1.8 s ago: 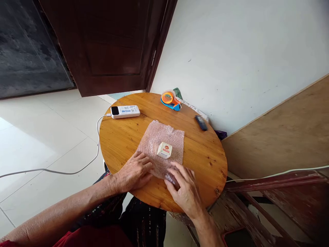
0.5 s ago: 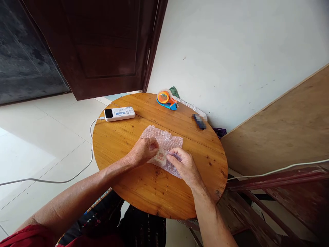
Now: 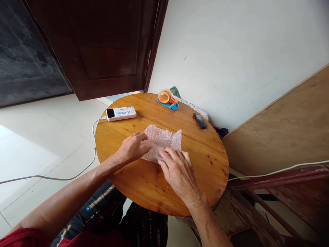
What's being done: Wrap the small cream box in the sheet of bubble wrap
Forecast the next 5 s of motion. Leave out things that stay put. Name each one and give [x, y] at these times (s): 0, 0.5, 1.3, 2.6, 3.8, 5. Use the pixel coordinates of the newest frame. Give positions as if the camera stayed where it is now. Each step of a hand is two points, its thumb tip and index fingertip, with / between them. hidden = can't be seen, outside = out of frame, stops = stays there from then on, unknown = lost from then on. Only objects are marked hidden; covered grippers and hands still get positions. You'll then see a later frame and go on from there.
pink bubble wrap sheet: [162, 144] [156, 143] [167, 149] [164, 144] stops
left hand: [148, 146]/[147, 141] [143, 146]/[142, 145] [159, 155]/[159, 158] [161, 158]/[165, 147] [162, 160]/[167, 154] [161, 157]/[163, 154]
right hand: [161, 159]/[157, 153] [162, 158]/[157, 154] [175, 162]/[180, 151] [178, 138]/[172, 133] [170, 132]/[171, 134] [170, 131]/[169, 122]

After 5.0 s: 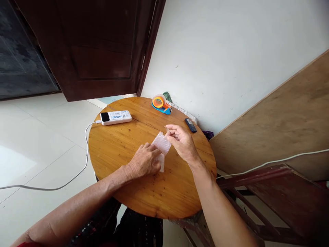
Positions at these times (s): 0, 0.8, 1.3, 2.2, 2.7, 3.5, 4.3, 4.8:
pink bubble wrap sheet: [161, 149] [156, 162] [158, 151] stops
left hand: [156, 161]/[159, 158] [151, 169]/[159, 154] [155, 150]/[154, 148] [161, 154]/[158, 135] [158, 148]/[158, 136] [157, 147]/[158, 145] [156, 148]/[159, 142] [156, 147]/[159, 141]
right hand: [166, 136]/[165, 127] [160, 169]/[161, 155] [162, 142]/[163, 134] [163, 140]/[164, 133] [161, 142]/[160, 135] [162, 141]/[160, 137] [166, 147]/[162, 135] [171, 145]/[167, 136]

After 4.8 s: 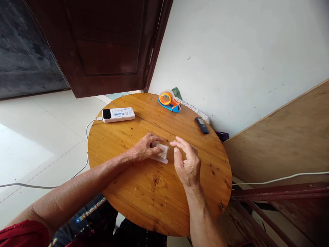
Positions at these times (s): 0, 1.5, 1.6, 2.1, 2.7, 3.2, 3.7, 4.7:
right hand: [176, 148]/[173, 137] [167, 145]/[163, 146] [167, 145]/[162, 146] [167, 144]/[162, 145] [167, 146]/[164, 146] [166, 149]/[160, 150] [170, 151]/[168, 143] [161, 158]/[163, 142]

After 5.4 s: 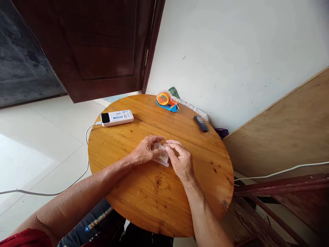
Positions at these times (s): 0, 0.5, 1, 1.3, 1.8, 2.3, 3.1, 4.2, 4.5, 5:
pink bubble wrap sheet: [162, 155] [165, 153] [159, 159] [159, 160] [161, 150] [159, 149] [159, 157] [160, 159] [158, 160] [158, 161]
left hand: [164, 152]/[163, 140] [166, 163]/[166, 133] [162, 148]/[162, 141] [159, 152]/[168, 137] [153, 136]/[153, 130] [150, 136]/[146, 136] [143, 129]/[142, 124] [103, 132]/[107, 127] [141, 153]/[148, 147] [155, 163]/[160, 134]
right hand: [168, 147]/[165, 149] [175, 137]/[173, 141] [178, 129]/[178, 131] [160, 137]/[164, 136] [176, 131]/[175, 135] [176, 131]/[174, 135] [181, 132]/[181, 136] [181, 133]/[180, 132] [181, 134]/[181, 134] [163, 163]/[159, 147]

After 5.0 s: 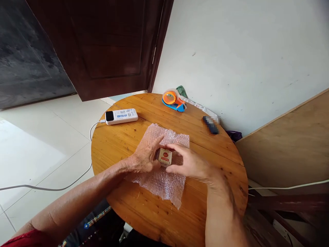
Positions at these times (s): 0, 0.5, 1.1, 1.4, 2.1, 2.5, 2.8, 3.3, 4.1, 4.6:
small cream box with red logo: [164, 157] [211, 164] [213, 166] [213, 166] [213, 166] [213, 166] [213, 166] [213, 166] [173, 156] [169, 156]
left hand: [158, 165]/[165, 135] [167, 184]/[172, 150] [165, 187]/[171, 161] [163, 186]/[173, 160] [173, 178]/[175, 158] [165, 189]/[174, 165] [154, 180]/[161, 162] [181, 221]/[182, 180] [173, 208]/[174, 182] [150, 175]/[154, 152]
right hand: [166, 166]/[163, 148] [211, 168]/[210, 156] [166, 153]/[157, 151] [180, 154]/[174, 148] [141, 155]/[141, 149] [176, 168]/[175, 155] [174, 168]/[175, 156] [206, 166]/[213, 154] [173, 154]/[173, 147] [166, 161]/[170, 147]

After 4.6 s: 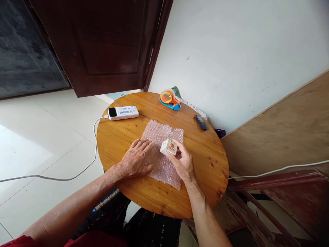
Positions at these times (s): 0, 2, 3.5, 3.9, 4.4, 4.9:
small cream box with red logo: [169, 148] [164, 159] stops
pink bubble wrap sheet: [161, 153] [163, 144] [166, 148] stops
left hand: [151, 165]/[155, 144] [148, 164]/[150, 167] [159, 152]/[159, 154] [159, 151]/[158, 154] [159, 151]/[165, 148] [159, 151]/[165, 155]
right hand: [165, 152]/[169, 140] [189, 200]/[192, 178] [169, 156]/[170, 160] [169, 156]/[171, 159] [169, 155]/[171, 159] [171, 155]/[173, 157]

